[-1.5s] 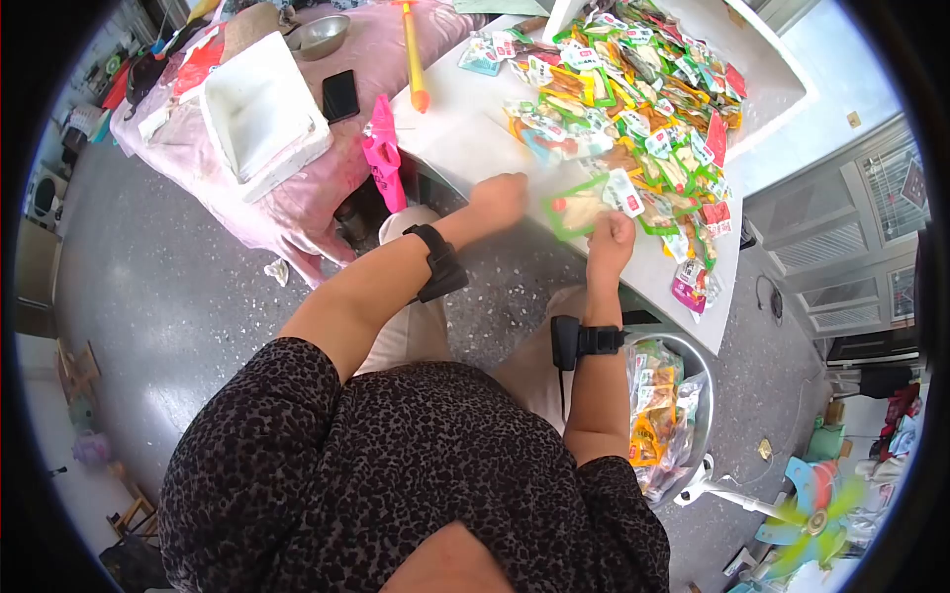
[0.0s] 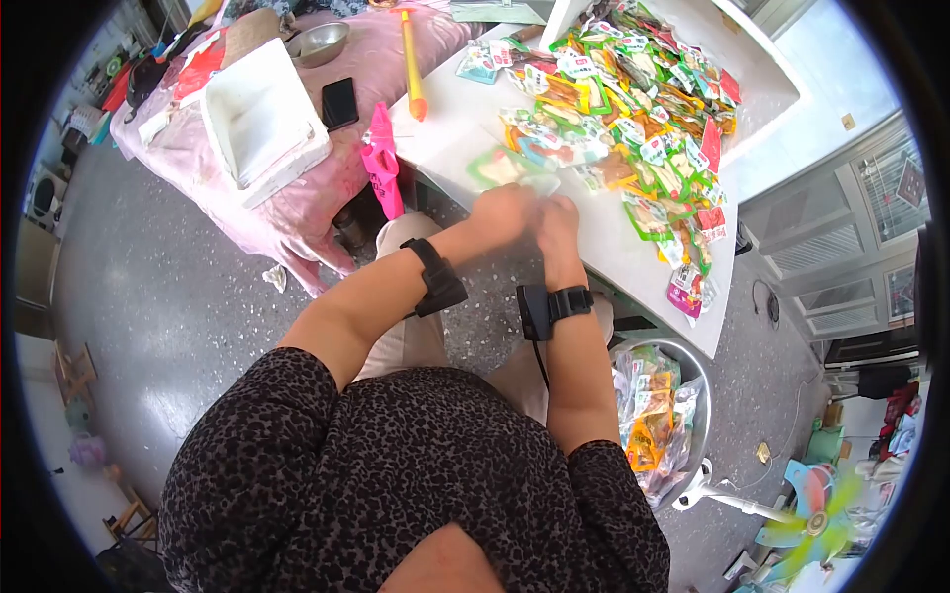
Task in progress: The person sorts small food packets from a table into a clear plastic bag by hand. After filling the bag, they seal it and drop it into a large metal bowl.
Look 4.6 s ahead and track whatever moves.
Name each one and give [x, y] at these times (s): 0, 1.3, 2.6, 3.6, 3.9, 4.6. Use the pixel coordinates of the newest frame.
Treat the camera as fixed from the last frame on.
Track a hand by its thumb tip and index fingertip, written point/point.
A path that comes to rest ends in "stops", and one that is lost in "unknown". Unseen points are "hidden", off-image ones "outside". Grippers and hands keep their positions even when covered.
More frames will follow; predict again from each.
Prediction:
clear plastic zip bag: [502, 172] [498, 156] [493, 160] [485, 160] stops
green and white food packet: [508, 170] [495, 154] [490, 155] [480, 151] [477, 147] hidden
green and white food packet: hidden hidden [569, 219] [513, 210] [486, 177] [474, 163]
left hand: [531, 207]/[524, 205] [516, 202]/[512, 202] [519, 191]/[514, 193] [523, 202]/[521, 201] stops
right hand: [540, 197]/[541, 195] [670, 210]/[684, 207] [600, 226]/[603, 212] [549, 227]/[554, 221] [536, 202]/[538, 197] [648, 232]/[656, 216]

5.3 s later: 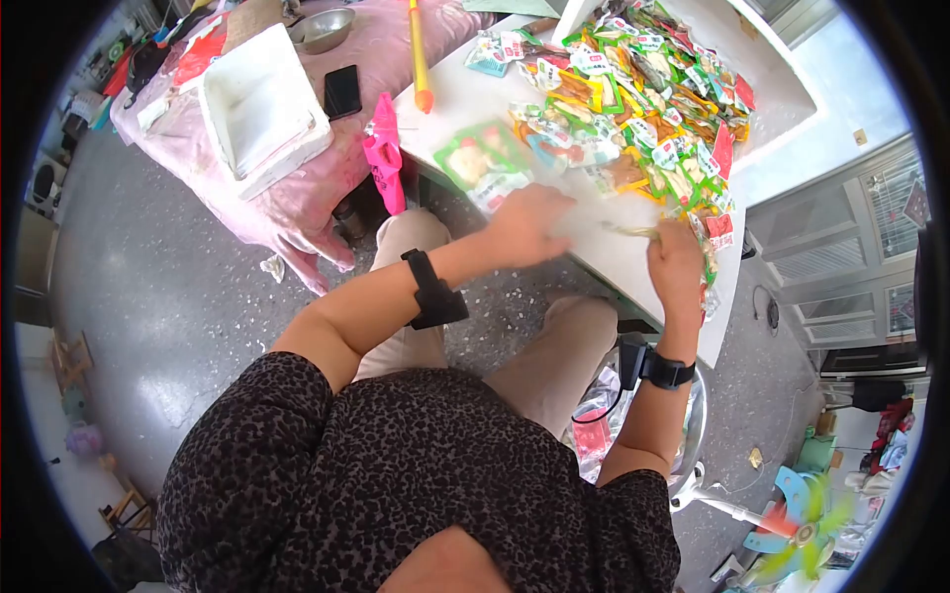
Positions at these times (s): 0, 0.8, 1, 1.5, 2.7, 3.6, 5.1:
clear plastic zip bag: [484, 166] [484, 166] [484, 166] [485, 165] [491, 155] hidden [527, 331]
green and white food packet: [635, 230] [576, 245] [591, 251] [588, 249] [494, 155] hidden hidden
left hand: [566, 239]/[568, 203] [576, 230]/[581, 219] [568, 241]/[564, 230] [520, 207]/[514, 202] [524, 205]/[523, 200] [498, 151]/[506, 144] [524, 306]/[525, 304]
right hand: [657, 242]/[659, 233] [596, 273]/[588, 252] [611, 276]/[613, 255] [609, 261]/[606, 239] [543, 188]/[539, 174] [586, 193]/[596, 185] [558, 344]/[563, 338]

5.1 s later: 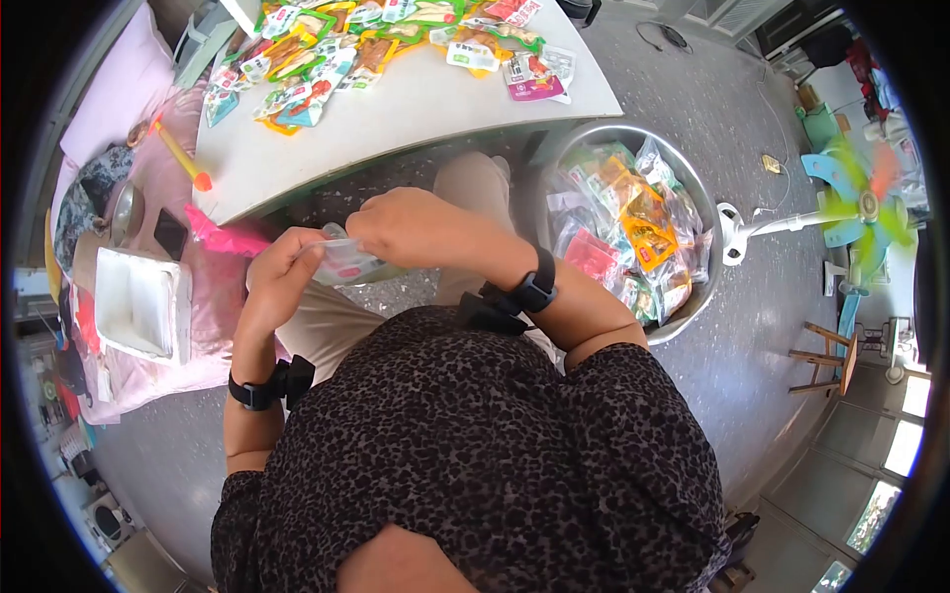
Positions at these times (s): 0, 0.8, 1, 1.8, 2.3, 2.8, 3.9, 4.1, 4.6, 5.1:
clear plastic zip bag: [344, 259] [653, 230] [674, 248] hidden hidden hidden hidden hidden hidden hidden
clear plastic zip bag: hidden hidden hidden hidden hidden [163, 308] [130, 271] [227, 263] [273, 270] [279, 266]
left hand: [318, 248]/[324, 244] [285, 263]/[284, 254] [285, 263]/[283, 255] [270, 275]/[264, 264] [162, 307]/[148, 307] [152, 315]/[157, 318] [152, 285]/[152, 285] [255, 264]/[255, 264] [306, 248]/[316, 249] [314, 246]/[322, 247]
right hand: [368, 246]/[371, 237] [670, 230]/[672, 234] [687, 248]/[690, 249] [442, 191]/[441, 172] [440, 189]/[437, 176] [438, 188]/[435, 177] [428, 190]/[424, 179] [357, 210]/[356, 204] [314, 242]/[311, 242] [317, 245]/[314, 243]

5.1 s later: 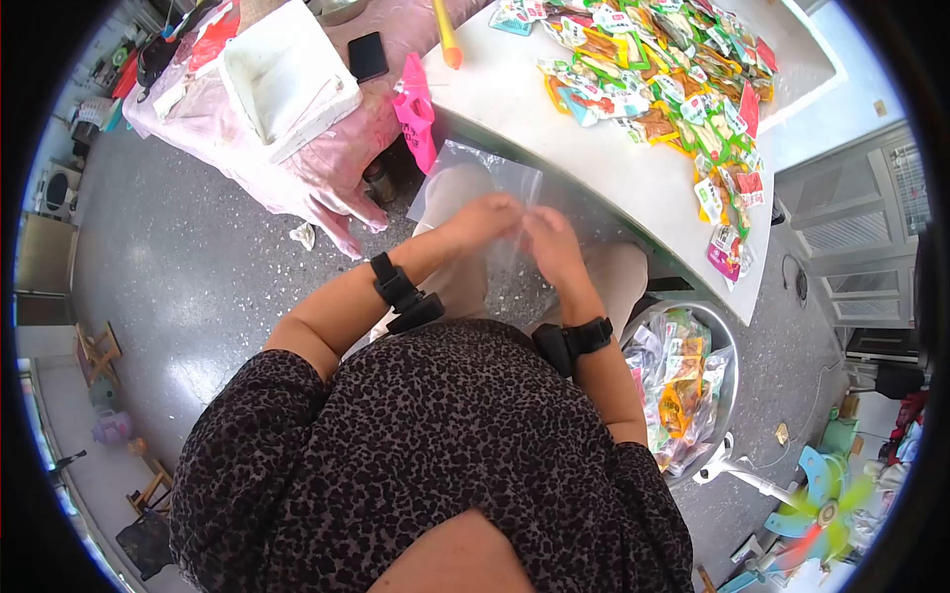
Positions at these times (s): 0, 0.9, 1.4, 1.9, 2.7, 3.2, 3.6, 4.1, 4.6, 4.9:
clear plastic zip bag: [475, 196] [497, 173] [545, 122] [512, 98] [512, 101] [516, 97] [513, 98] [536, 104] [561, 124] [540, 118]
light blue drumstick snack packet: [594, 104] [594, 104] [594, 104] [594, 104] [581, 96] [586, 104] [596, 108] [632, 163] [578, 128] [540, 114]
left hand: [521, 214]/[522, 221] [489, 180]/[491, 174] [534, 132]/[532, 131] [541, 137]/[538, 134] [540, 139]/[539, 137] [541, 138]/[541, 136] [542, 140]/[542, 136] [568, 134]/[562, 137] [597, 162]/[590, 158] [597, 160]/[590, 157]
right hand: [527, 218]/[519, 211] [553, 203]/[544, 198] [560, 142]/[554, 144] [645, 101]/[651, 98] [631, 108]/[632, 108] [633, 129]/[628, 131] [631, 134]/[630, 132] [658, 198]/[660, 202] [617, 174]/[616, 175] [590, 165]/[586, 166]

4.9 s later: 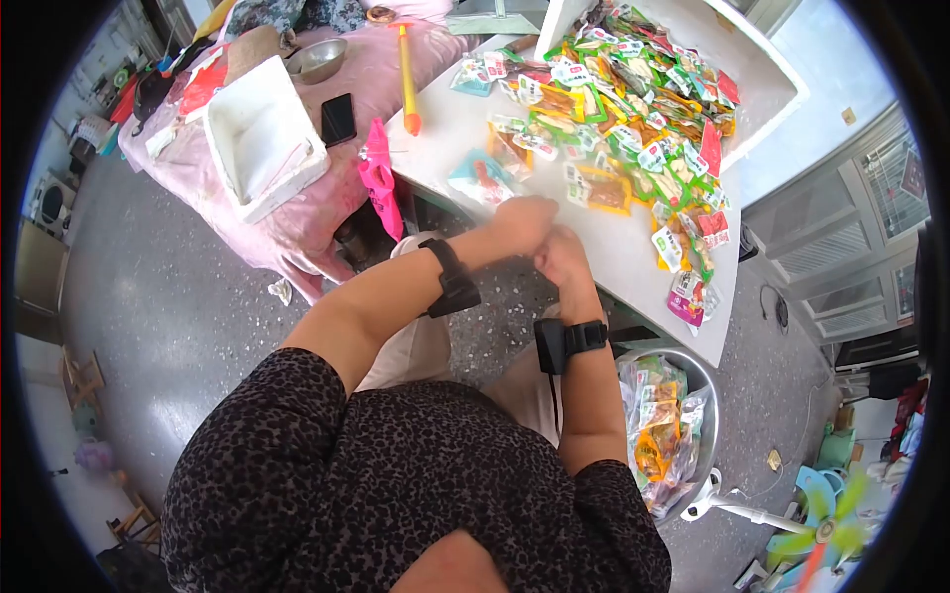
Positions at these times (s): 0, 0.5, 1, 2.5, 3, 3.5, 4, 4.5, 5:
clear plastic zip bag: [490, 184] [486, 181] [505, 167] [503, 180] [503, 180] [503, 180] [503, 180] [497, 180] [492, 178]
light blue drumstick snack packet: [487, 181] [479, 174] [503, 157] [501, 172] [501, 172] [501, 172] [501, 172] [496, 174] [487, 172]
light blue drumstick snack packet: [477, 74] [477, 74] [477, 74] [490, 83] [498, 105] [513, 247] [569, 264] [598, 247] [592, 238]
left hand: [545, 222]/[539, 219] [543, 211]/[537, 213] [548, 209]/[543, 206] [482, 101]/[481, 73] [468, 137]/[485, 91] [489, 218]/[532, 222] [511, 236]/[512, 240] [540, 226]/[535, 217] [540, 221]/[538, 214]
right hand: [539, 227]/[536, 228] [532, 209]/[526, 206] [555, 205]/[549, 197] [579, 230]/[585, 220] [581, 232]/[587, 222] [574, 242]/[573, 214] [614, 288]/[607, 277] [630, 271]/[629, 263] [622, 254]/[622, 247]

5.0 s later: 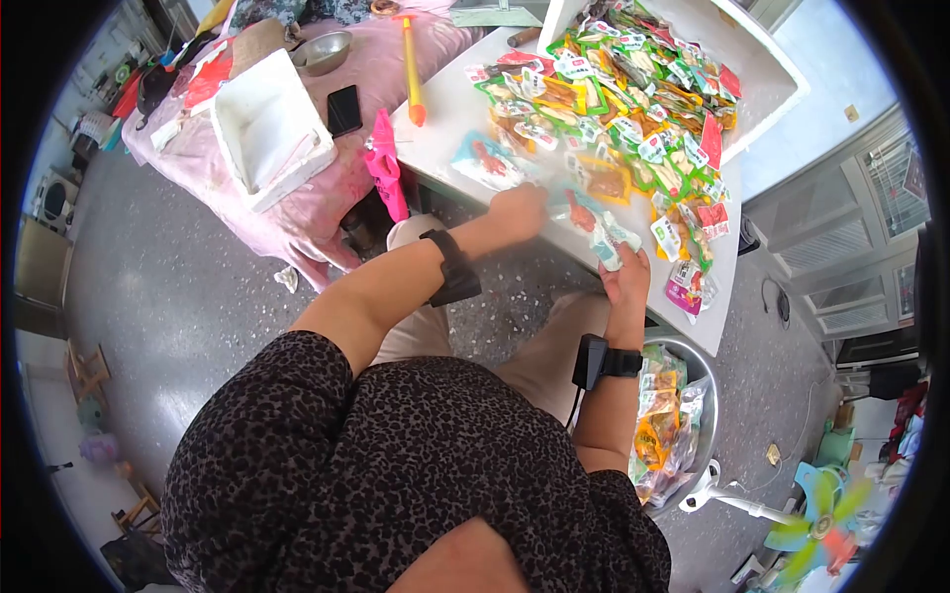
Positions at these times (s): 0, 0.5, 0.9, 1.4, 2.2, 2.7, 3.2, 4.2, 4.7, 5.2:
clear plastic zip bag: [494, 168] [496, 171] [495, 170] [492, 160] [482, 150] stops
light blue drumstick snack packet: [591, 225] [514, 179] [488, 162] [481, 148] [474, 142] stops
orange-edged brown snack packet: [601, 178] [601, 178] [601, 178] [601, 178] [601, 178] [601, 178] [580, 198] [617, 212] stops
left hand: [541, 210]/[539, 202] [538, 213]/[535, 207] [528, 217]/[525, 213] [523, 223]/[528, 188] [521, 214]/[526, 183] [520, 214]/[527, 183] [519, 210]/[525, 179] [486, 196]/[490, 164] [314, 132]/[300, 117] [272, 148]/[270, 151]
right hand: [620, 241]/[620, 235] [559, 203]/[552, 198] [534, 206]/[533, 205] [565, 202]/[564, 198] [669, 160]/[681, 163] [606, 179]/[616, 165] [601, 203]/[608, 191] [587, 226]/[601, 211] stops

